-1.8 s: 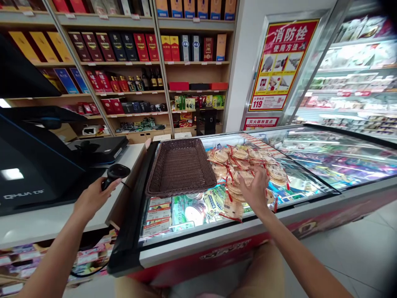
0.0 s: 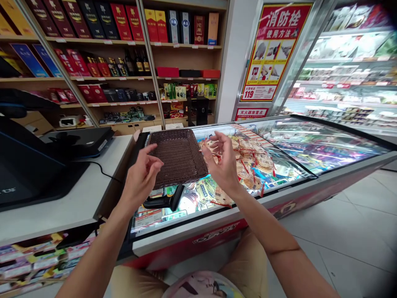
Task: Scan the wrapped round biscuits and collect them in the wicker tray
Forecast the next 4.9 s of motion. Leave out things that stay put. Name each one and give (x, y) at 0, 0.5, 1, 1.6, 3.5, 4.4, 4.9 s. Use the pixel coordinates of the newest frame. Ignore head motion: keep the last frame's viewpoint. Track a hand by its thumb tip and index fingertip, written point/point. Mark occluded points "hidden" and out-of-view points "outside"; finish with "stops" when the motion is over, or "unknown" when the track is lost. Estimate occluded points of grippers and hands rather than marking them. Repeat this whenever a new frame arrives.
black handheld barcode scanner: (173, 199) (173, 199) (173, 199) (173, 199) (175, 198) (161, 186) (165, 179)
wrapped round biscuit: hidden hidden hidden hidden hidden (227, 163) (196, 149)
left hand: (160, 161)/(157, 146) (183, 157)/(170, 135) (185, 160)/(178, 139) (156, 211)/(141, 230) (173, 198)/(166, 194) (158, 202)/(160, 189) (161, 191)/(161, 182)
right hand: (206, 149)/(213, 132) (201, 153)/(199, 133) (203, 155)/(201, 139) (210, 197)/(218, 211) (210, 152)/(213, 161) (230, 164)/(242, 158) (201, 152)/(207, 148)

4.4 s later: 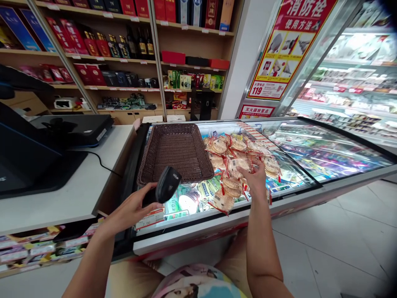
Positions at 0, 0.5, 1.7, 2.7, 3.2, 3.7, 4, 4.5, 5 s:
black handheld barcode scanner: (165, 185) (168, 178) (145, 132) (161, 128) (174, 130) (190, 132) (177, 126) (177, 131) (155, 128)
wrapped round biscuit: (238, 167) (207, 151) (175, 138) (178, 137) (185, 144) stops
wrapped round biscuit: hidden hidden hidden hidden hidden (213, 138) (204, 135) (195, 136) (175, 144)
left hand: (162, 203)/(164, 188) (165, 191)/(164, 180) (145, 142)/(142, 144) (163, 135)/(160, 137) unknown
right hand: (237, 166)/(250, 160) (208, 152)/(214, 147) (180, 135)/(182, 132) (184, 139)/(187, 134) unknown

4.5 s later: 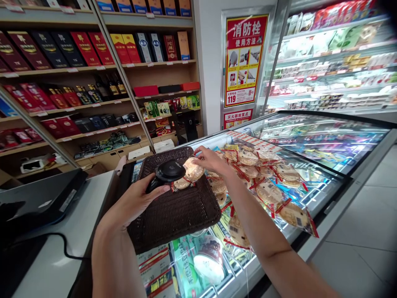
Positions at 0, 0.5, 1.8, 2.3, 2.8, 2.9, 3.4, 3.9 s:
black handheld barcode scanner: (167, 173) (138, 175) (168, 168) (151, 173) (162, 171) (163, 172) (165, 169) (170, 168)
wrapped round biscuit: (193, 171) (170, 187) stops
wrapped round biscuit: hidden hidden (192, 162) (179, 176) hidden hidden hidden hidden
wrapped round biscuit: hidden hidden hidden hidden hidden hidden (207, 159) (193, 165)
left hand: (170, 186)/(169, 178) (146, 183)/(139, 184) (173, 178)/(168, 172) (157, 181)/(150, 179) (166, 181)/(160, 179) (166, 181)/(160, 181) (170, 179)/(168, 177) (173, 180)/(172, 175)
right hand: (193, 162)/(194, 155) (196, 164)/(194, 157) (195, 156)/(197, 154) (187, 169)/(187, 162) (240, 155)/(244, 155) (237, 160)/(242, 158) (215, 154)/(213, 146) (200, 159)/(198, 153)

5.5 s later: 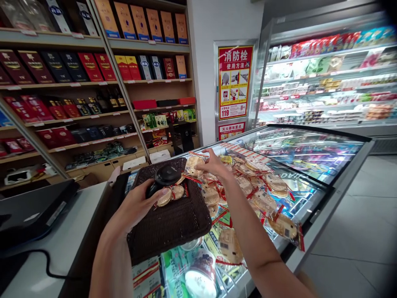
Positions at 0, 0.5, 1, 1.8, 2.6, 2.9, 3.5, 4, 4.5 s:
black handheld barcode scanner: (165, 176) (158, 180) (156, 185) hidden (158, 175) (164, 175) (166, 181) (166, 182) (158, 180)
wrapped round biscuit: (195, 165) (178, 178) (174, 179) (178, 179) (178, 179) (178, 179) hidden hidden hidden
wrapped round biscuit: hidden hidden hidden hidden (205, 157) (188, 162) (181, 169) (182, 170) (176, 178)
left hand: (168, 188)/(164, 185) (161, 191)/(158, 186) (160, 193)/(156, 194) unknown
right hand: (195, 167)/(201, 155) (183, 173)/(187, 166) (181, 177)/(185, 170) (225, 168)/(231, 164) (204, 162)/(209, 156) (190, 160)/(193, 162) (192, 160)/(191, 163) (191, 161)/(190, 163) (194, 173)/(192, 170)

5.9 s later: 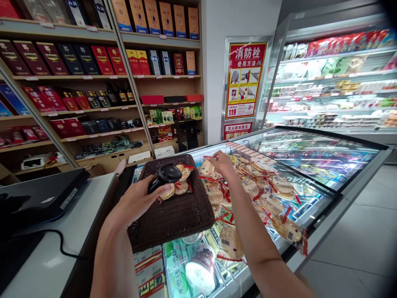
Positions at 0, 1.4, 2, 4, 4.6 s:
black handheld barcode scanner: (167, 175) (164, 170) (165, 170) (160, 167) (161, 168)
wrapped round biscuit: (208, 168) (180, 197) stops
wrapped round biscuit: hidden hidden (206, 168) hidden (158, 215)
left hand: (170, 184)/(164, 185) (167, 180)/(162, 181) (168, 181)/(163, 179) (164, 177)/(159, 180) (164, 179)/(158, 184)
right hand: (209, 158)/(213, 158) (205, 182)/(209, 174) (208, 163)/(211, 158) unknown

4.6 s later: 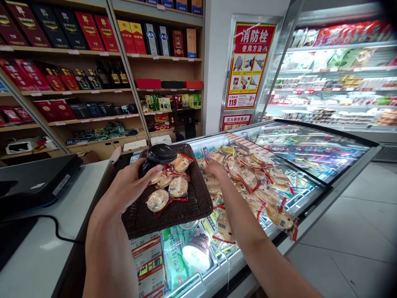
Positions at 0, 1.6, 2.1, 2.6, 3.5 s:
black handheld barcode scanner: (159, 156) (166, 160) (169, 161) (171, 161) (171, 164)
wrapped round biscuit: hidden hidden (211, 163) (194, 161) (194, 168)
left hand: (162, 167)/(156, 172) (169, 170)/(166, 168) (172, 173)/(167, 172) (173, 174)/(167, 175) (171, 177)/(166, 174)
right hand: (200, 172)/(208, 165) (212, 186)/(212, 175) (211, 159)/(214, 159) (199, 159)/(199, 153) (196, 160)/(193, 154)

